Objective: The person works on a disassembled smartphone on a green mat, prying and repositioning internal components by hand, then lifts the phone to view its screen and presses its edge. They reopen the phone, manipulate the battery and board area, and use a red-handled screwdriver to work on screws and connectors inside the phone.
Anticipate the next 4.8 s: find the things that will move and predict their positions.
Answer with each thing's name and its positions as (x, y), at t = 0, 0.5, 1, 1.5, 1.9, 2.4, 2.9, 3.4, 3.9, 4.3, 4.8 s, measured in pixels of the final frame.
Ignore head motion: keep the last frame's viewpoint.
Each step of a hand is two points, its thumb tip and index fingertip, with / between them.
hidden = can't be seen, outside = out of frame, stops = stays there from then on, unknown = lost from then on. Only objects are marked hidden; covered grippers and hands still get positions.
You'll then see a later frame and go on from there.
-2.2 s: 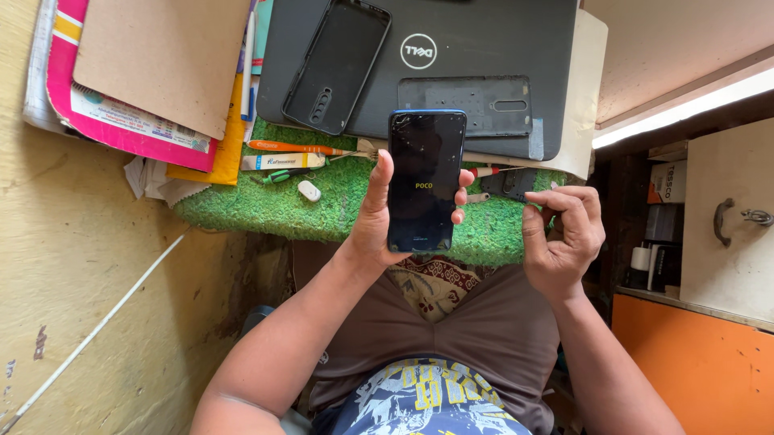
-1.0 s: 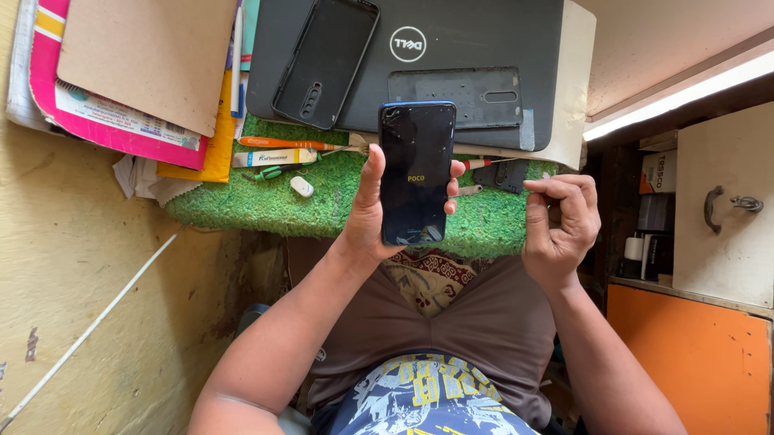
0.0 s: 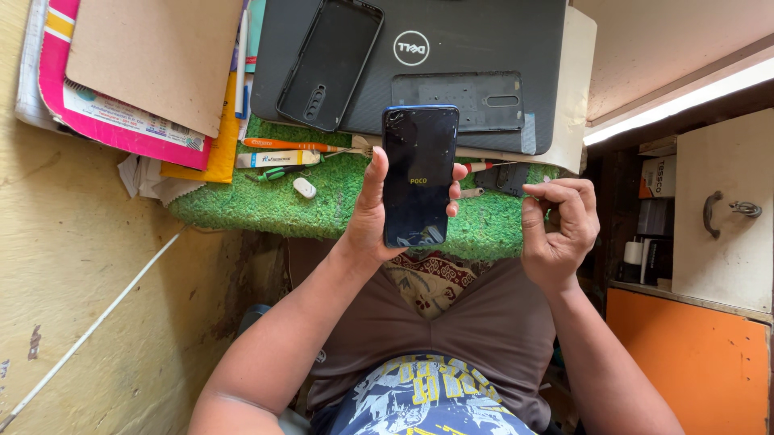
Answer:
right hand: (530, 195)/(530, 190) (530, 196)/(530, 190) (529, 195)/(529, 190) (530, 195)/(528, 191) (531, 195)/(529, 191) (516, 135)/(520, 133) (467, 66)/(475, 59) (466, 61)/(483, 54) (514, 65)/(527, 77) (480, 196)/(489, 171) (481, 191)/(486, 184)

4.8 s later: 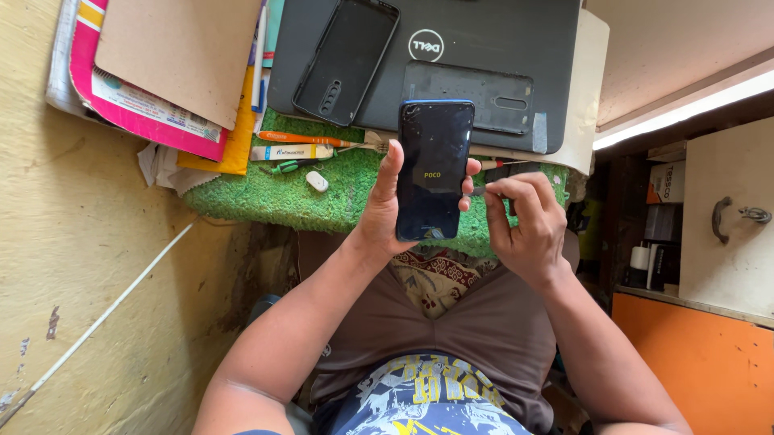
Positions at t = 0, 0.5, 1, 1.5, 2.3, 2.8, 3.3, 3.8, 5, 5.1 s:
blue POCO smartphone with open back: (433, 170) (434, 170) (433, 171) (434, 171) (463, 180) (449, 196) (449, 198) (447, 198) (425, 206) (425, 207)
left hand: (386, 142)/(462, 141) (386, 142)/(461, 138) (387, 143)/(462, 139) (390, 143)/(462, 141) (470, 217)/(476, 156) (486, 238)/(493, 172) (482, 241)/(497, 178) (481, 240)/(493, 179) (445, 243)/(461, 190) (446, 244)/(460, 190)
right hand: (489, 191)/(494, 184) (539, 178)/(541, 181) (564, 173)/(571, 173) (547, 176)/(566, 162) (545, 174)/(560, 165) (542, 175)/(559, 167) (542, 175)/(556, 170) (541, 176)/(555, 171) (485, 109)/(490, 113) (485, 112)/(494, 115)

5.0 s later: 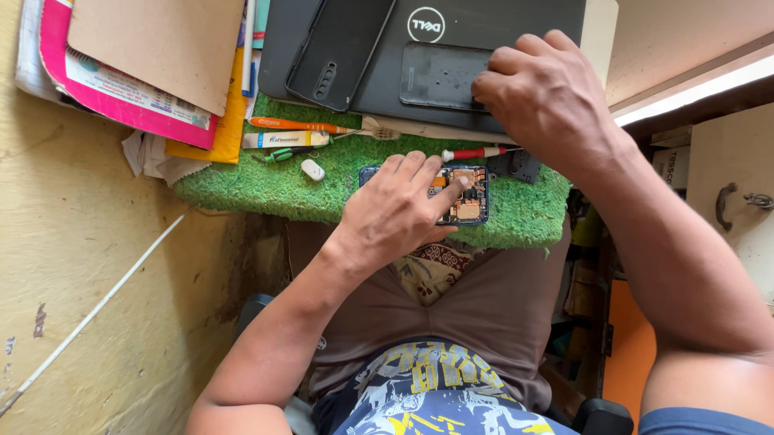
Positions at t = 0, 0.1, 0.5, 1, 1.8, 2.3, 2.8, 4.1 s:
red-handled screwdriver: (472, 153) (472, 153) (472, 153) (472, 153) (461, 144) (466, 148) (519, 180) (516, 178)
right hand: (487, 93)/(492, 97) (487, 96)/(497, 99) (480, 181)/(483, 171) (479, 213)/(472, 199) (497, 166)/(476, 143) (490, 156)/(479, 136) (515, 190)/(548, 149) (513, 189)/(546, 147)

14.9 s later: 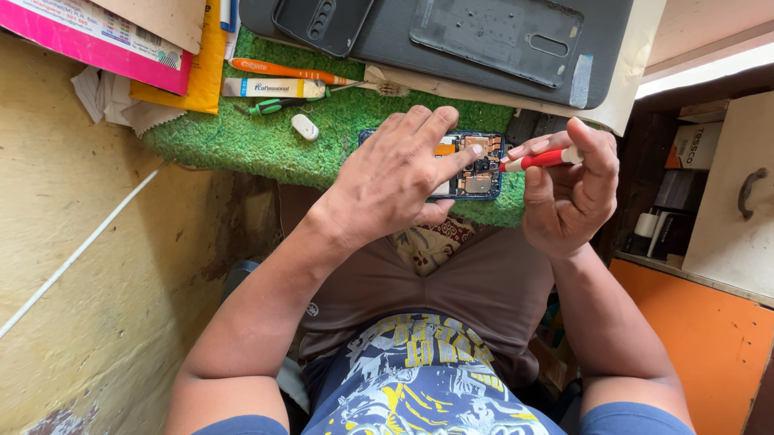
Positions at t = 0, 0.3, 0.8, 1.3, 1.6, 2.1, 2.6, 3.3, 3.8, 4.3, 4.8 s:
red-handled screwdriver: (541, 160) (538, 157) (541, 157) (539, 158) (536, 158) (524, 159) (523, 157) (524, 155) (528, 155) (560, 153) (575, 190)
left hand: (444, 205)/(478, 144) (444, 204)/(479, 143) (446, 204)/(478, 144) (460, 179)/(473, 144) (459, 176)/(470, 147) (457, 178)/(468, 151) (460, 178)/(466, 150) (459, 177)/(466, 152) (454, 179)/(470, 150) (455, 195)/(446, 172) (449, 206)/(458, 179)
right hand: (532, 165)/(575, 124) (533, 164)/(574, 122) (532, 163)/(576, 122) (530, 164)/(573, 124) (525, 164)/(567, 124) (514, 167)/(555, 124) (513, 164)/(556, 119) (513, 162)/(556, 116) (518, 162)/(562, 112) (551, 163)/(587, 110) (547, 178)/(524, 154)

